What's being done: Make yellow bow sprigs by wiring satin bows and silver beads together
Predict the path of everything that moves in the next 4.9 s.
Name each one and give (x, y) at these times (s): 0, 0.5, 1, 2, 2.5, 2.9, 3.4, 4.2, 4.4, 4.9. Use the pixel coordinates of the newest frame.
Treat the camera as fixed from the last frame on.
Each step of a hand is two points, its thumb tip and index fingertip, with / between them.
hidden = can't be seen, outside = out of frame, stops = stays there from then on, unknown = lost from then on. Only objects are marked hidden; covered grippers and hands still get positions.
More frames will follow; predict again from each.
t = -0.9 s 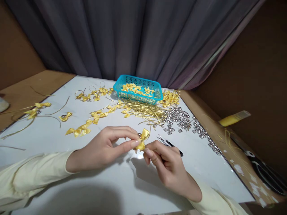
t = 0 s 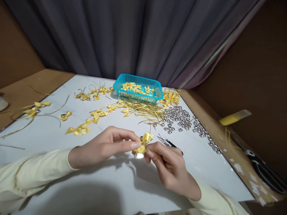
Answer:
left hand: (139, 145)/(139, 154) (139, 144)/(141, 152) (139, 143)/(142, 151) (139, 142)/(140, 151) (139, 143)/(139, 152) (139, 144)/(138, 154) (139, 144)/(139, 153) (138, 138)/(136, 146) (138, 141)/(137, 149) (135, 146)/(137, 151)
right hand: (150, 152)/(146, 161) (148, 150)/(145, 160) (148, 148)/(146, 158) (150, 152)/(148, 163) (149, 154)/(146, 163) (150, 156)/(149, 165) (149, 155)/(148, 165) (147, 154)/(145, 164) (146, 155)/(143, 163) (145, 148)/(147, 149)

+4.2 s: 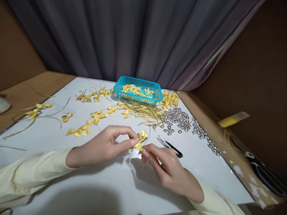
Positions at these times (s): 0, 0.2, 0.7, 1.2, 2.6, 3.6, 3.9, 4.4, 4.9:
yellow satin bow with silver bead: (140, 141) (141, 143) (141, 144) (141, 146) (137, 157) (137, 152) (136, 156) (137, 152) (138, 146)
thin gold wire: hidden hidden hidden hidden hidden hidden (160, 151) (110, 165) (115, 165)
left hand: (138, 139)/(136, 147) (138, 142)/(137, 150) (135, 147)/(137, 153) (135, 150)/(135, 155) (135, 155)/(133, 165) (137, 151)/(134, 158) (135, 154)/(132, 161) (136, 151)/(132, 156) (139, 145)/(135, 152)
right hand: (146, 155)/(144, 165) (145, 156)/(143, 164) (145, 149)/(146, 151) (143, 150)/(145, 160) unknown

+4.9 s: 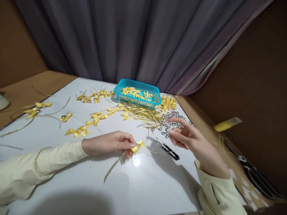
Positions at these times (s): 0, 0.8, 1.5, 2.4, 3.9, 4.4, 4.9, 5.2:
yellow satin bow with silver bead: (137, 147) (132, 133) (129, 126) (136, 130) (138, 136) (137, 134) (138, 137) (139, 142)
thin gold wire: (114, 165) (106, 151) (105, 145) (98, 160) (167, 162) (206, 164) (236, 141) (174, 153)
left hand: (138, 146)/(134, 153) (129, 134)/(126, 134) (127, 132)/(124, 128) (134, 136)/(130, 136) (135, 135)/(132, 145) (136, 132)/(128, 142) (138, 134)/(131, 143) (137, 141)/(129, 148)
right hand: (170, 129)/(168, 123) (147, 145)/(145, 145) (143, 139)/(145, 143) (138, 145)/(146, 152) (168, 174)/(160, 169) unknown

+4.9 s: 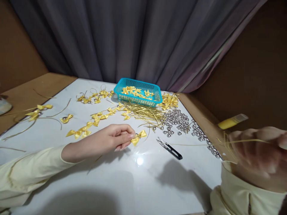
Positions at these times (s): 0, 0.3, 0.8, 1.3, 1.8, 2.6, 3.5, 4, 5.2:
yellow satin bow with silver bead: (138, 137) (139, 142) (138, 144) (138, 147) (138, 147) hidden (137, 144) (138, 148) (135, 137)
thin gold wire: (244, 141) (176, 155) (100, 171) (106, 174) (111, 172) (120, 174) (152, 132) (150, 131) (152, 131)
left hand: (138, 134)/(131, 144) (137, 142)/(129, 150) (140, 140)/(131, 152) (137, 145)/(131, 159) (139, 145)/(135, 157) (133, 148)/(126, 150) (135, 145)/(135, 152) (136, 148)/(139, 144) (132, 136)/(135, 137)
right hand: outside/(273, 143) (200, 138)/(197, 141) (154, 151)/(147, 154) (152, 154)/(145, 158) (153, 155)/(146, 160) (130, 156)/(132, 154) (146, 133)/(148, 141) (139, 137)/(142, 144) (140, 135)/(143, 143)

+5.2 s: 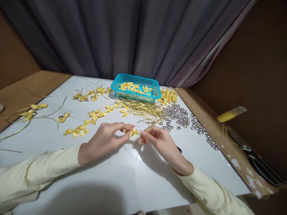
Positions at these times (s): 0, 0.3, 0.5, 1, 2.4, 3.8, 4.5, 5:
yellow satin bow with silver bead: (134, 133) (135, 138) (135, 142) (135, 138) (143, 105) (146, 112) (136, 133) (133, 139)
thin gold wire: (151, 127) (151, 126) (150, 127) (150, 125) (164, 89) (167, 90) (159, 135) (117, 164)
left hand: (130, 132)/(134, 133) (133, 134)/(135, 136) (133, 140)/(132, 145) (136, 141)/(128, 144) (142, 101)/(133, 112) (145, 120)/(132, 128) (136, 135)/(133, 144) (128, 141)/(124, 149)
right hand: (139, 130)/(142, 139) (139, 129)/(143, 137) (140, 129)/(143, 137) (137, 132)/(144, 139) (145, 103)/(150, 113) (148, 100)/(152, 109) (152, 128)/(139, 125) (139, 137)/(132, 135)

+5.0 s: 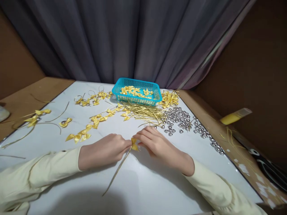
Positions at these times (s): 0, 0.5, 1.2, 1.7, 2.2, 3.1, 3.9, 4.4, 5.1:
yellow satin bow with silver bead: (135, 144) (133, 146) (136, 147) (136, 145) (135, 141) (134, 141) (145, 136) (144, 134) (140, 141)
left hand: (129, 146)/(126, 154) (128, 148)/(121, 157) (132, 149)/(125, 159) (133, 148)/(132, 156) (131, 144)/(129, 153) (131, 145)/(130, 154) (130, 141)/(132, 146) (135, 136)/(128, 152) (139, 137)/(140, 141)
right hand: (140, 143)/(134, 140) (143, 147)/(137, 151) (145, 152)/(140, 154) (144, 151)/(138, 152) (137, 142)/(139, 145) (144, 145)/(137, 149) (153, 140)/(150, 141) (149, 134)/(151, 138) (147, 139)/(142, 144)

